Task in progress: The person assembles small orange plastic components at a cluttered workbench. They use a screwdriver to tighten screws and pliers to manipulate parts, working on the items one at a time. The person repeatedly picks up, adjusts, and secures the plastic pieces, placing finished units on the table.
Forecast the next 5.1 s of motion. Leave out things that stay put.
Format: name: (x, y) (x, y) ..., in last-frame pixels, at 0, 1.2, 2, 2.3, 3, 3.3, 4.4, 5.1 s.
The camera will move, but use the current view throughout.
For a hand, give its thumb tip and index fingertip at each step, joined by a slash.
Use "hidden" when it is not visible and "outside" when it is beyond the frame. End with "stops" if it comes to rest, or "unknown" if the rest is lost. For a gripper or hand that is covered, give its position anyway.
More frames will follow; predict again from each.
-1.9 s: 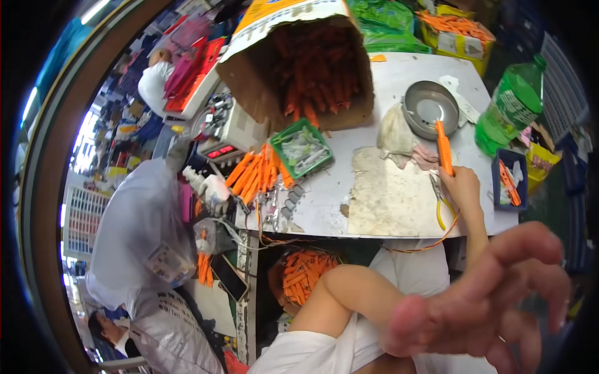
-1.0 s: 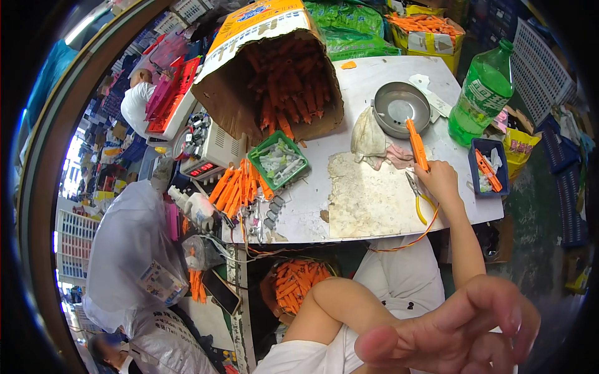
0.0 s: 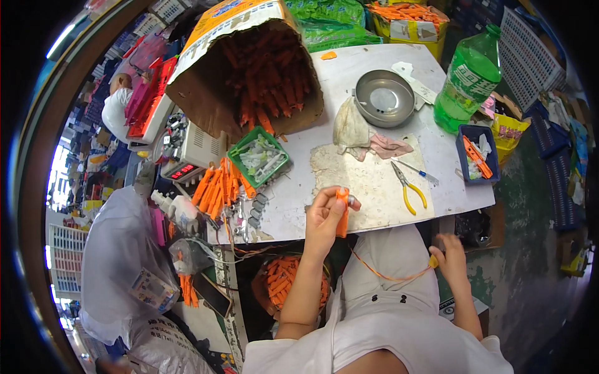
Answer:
orange plastic pen-shaped unit: (343, 213) (333, 212) (331, 234) (351, 245) (366, 268) (353, 266) (315, 242) (329, 205)
yellow-handled pliers: (407, 185) (374, 231) (396, 260) (398, 275) (390, 275) (393, 267) (392, 233) (410, 206)
twisted orange power lead with connector: (402, 279) (398, 256) stops
left hand: (342, 199)/(346, 192) (333, 213)/(340, 205) (317, 222)/(336, 213) (343, 243)/(365, 236) (386, 286)/(384, 267) (379, 274)/(376, 257) (341, 241)/(346, 231) (350, 205)/(350, 195)
right hand: (430, 244)/(436, 236) (370, 241)/(381, 242) (410, 268)/(406, 285) (409, 282)/(405, 292) (400, 280)/(399, 292) (405, 276)/(400, 288) (406, 247)/(417, 231) (410, 218)/(424, 213)

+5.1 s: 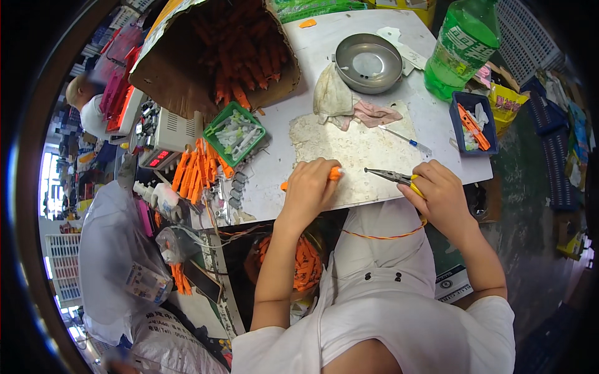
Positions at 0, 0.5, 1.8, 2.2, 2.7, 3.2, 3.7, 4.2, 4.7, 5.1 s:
orange plastic pen-shaped unit: (314, 179) (328, 180) (342, 218) stops
yellow-handled pliers: (402, 180) (386, 182) (378, 156) stops
left hand: (336, 178)/(336, 167) (348, 179)/(349, 182) (366, 210)/(368, 209) (368, 212)/(370, 211) (366, 212)/(368, 211) (364, 210)/(364, 210) (364, 215)/(362, 214) (365, 218)/(362, 218) stops
right hand: (404, 192)/(419, 188) (393, 194)/(407, 187) outside outside outside (377, 219)/(380, 208) (376, 220)/(377, 212) stops

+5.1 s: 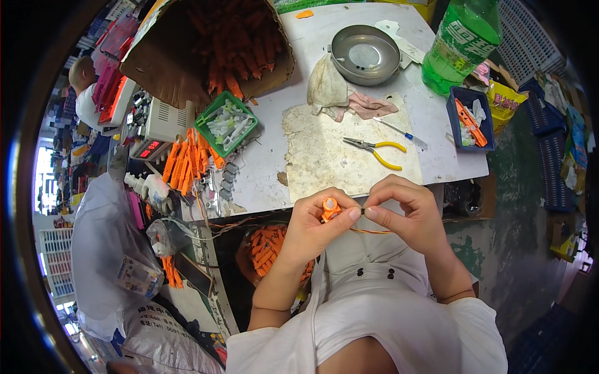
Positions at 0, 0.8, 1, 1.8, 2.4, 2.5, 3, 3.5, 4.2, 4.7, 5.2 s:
orange plastic pen-shaped unit: (330, 210) (349, 213) (352, 211) (331, 213) (339, 216) (344, 217) (350, 220) (350, 222) (350, 218) (352, 215) (343, 233)
small black ring part: (362, 211) (355, 203) (355, 200) (311, 186) (327, 188) (333, 188) hidden hidden hidden hidden hidden
left hand: (358, 211)/(357, 211) (331, 194)/(361, 182) (338, 197)/(365, 181) (296, 182)/(316, 183) (311, 182)/(331, 185) (317, 182)/(337, 183) (323, 180)/(348, 182) (325, 183)/(347, 188) (340, 178)/(355, 193) (343, 179)/(353, 194) (350, 187)/(359, 205)
right hand: (368, 215)/(370, 207) (363, 209)/(368, 202) (364, 205)/(370, 199) (364, 172)/(363, 162) (350, 179)/(349, 171) (342, 187)/(340, 180) (343, 188)/(340, 181) (347, 193)/(344, 186) (360, 194)/(362, 190) (368, 205)/(371, 197) (368, 212)/(365, 200)

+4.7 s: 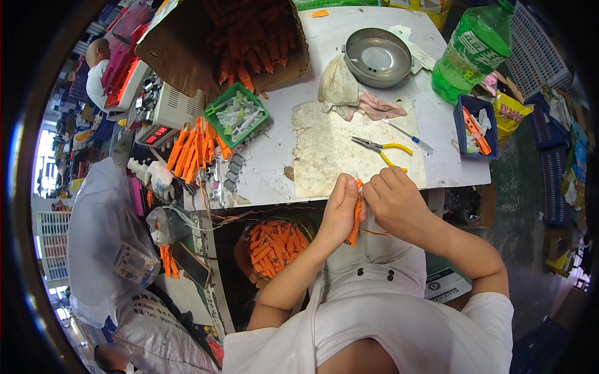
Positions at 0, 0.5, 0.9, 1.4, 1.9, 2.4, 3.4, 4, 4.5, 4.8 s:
orange plastic pen-shaped unit: (357, 213) (346, 231) (345, 185) (342, 197) (333, 216) (354, 207) (347, 165) (366, 135) (396, 98) (396, 98)
twisted orange power lead with connector: (380, 234) (380, 234) (380, 234) (380, 234) (380, 234) (392, 231) (378, 231) (389, 219) (395, 204) (394, 205)
left hand: (350, 177)/(359, 192) (356, 186)/(364, 204) (342, 179)/(342, 183) (346, 193)/(339, 197) (312, 182)/(333, 190) (347, 211)/(344, 176) (363, 176)/(320, 130) (355, 154)/(318, 122) (339, 156)/(332, 139) (339, 156)/(337, 141)
right hand: (373, 204)/(377, 196) (372, 211)/(371, 200) (349, 197)/(352, 210) (349, 210)/(355, 216) (395, 202)/(390, 207) (418, 195)/(418, 202) (355, 202)/(371, 191) (369, 169)/(381, 165) (395, 120)/(404, 126) (395, 120)/(404, 127)

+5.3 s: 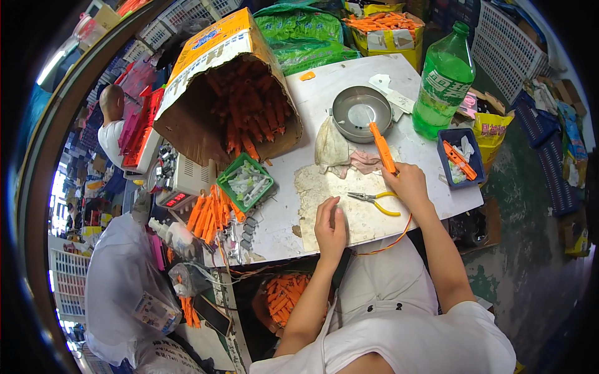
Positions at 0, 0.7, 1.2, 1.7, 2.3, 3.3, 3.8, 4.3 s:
orange plastic pen-shaped unit: (383, 149) (382, 150) (381, 151) (380, 152) (381, 151) (285, 292) hidden hidden
left hand: (339, 210)/(338, 198) (331, 113)/(329, 107) (330, 113)/(328, 107) (331, 112)/(328, 106) (332, 113)/(329, 106) (332, 319)/(326, 310) outside unknown
right hand: (383, 170)/(393, 174) (383, 171)/(393, 176) (381, 173)/(392, 178) (381, 173)/(391, 178) (382, 172)/(392, 176) (315, 302)/(313, 298) (328, 293)/(331, 280) (328, 291)/(330, 278)

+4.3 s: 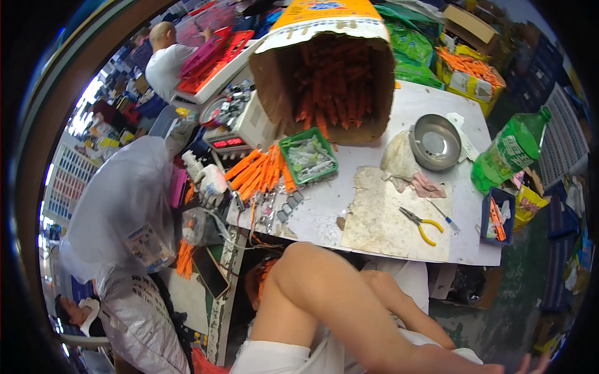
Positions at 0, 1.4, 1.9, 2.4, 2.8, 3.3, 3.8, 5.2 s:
orange plastic pen-shaped unit: hidden (366, 189) (390, 227) (391, 221) (388, 221) (373, 224) (384, 249) (389, 255)
blue-handled screwdriver: (445, 217) (445, 217) (445, 217) (445, 217) (445, 217) (445, 217) (445, 217) (430, 252)
twisted orange power lead with connector: hidden hidden hidden (392, 269) (396, 280) (400, 292) (411, 293) (411, 293)
right hand: (345, 292)/(349, 280) (397, 244)/(417, 240) (397, 249)/(413, 243) (387, 254)/(402, 248) (388, 253)/(403, 246) (402, 270)/(403, 268) (449, 244)/(452, 240) (436, 253)/(423, 259)

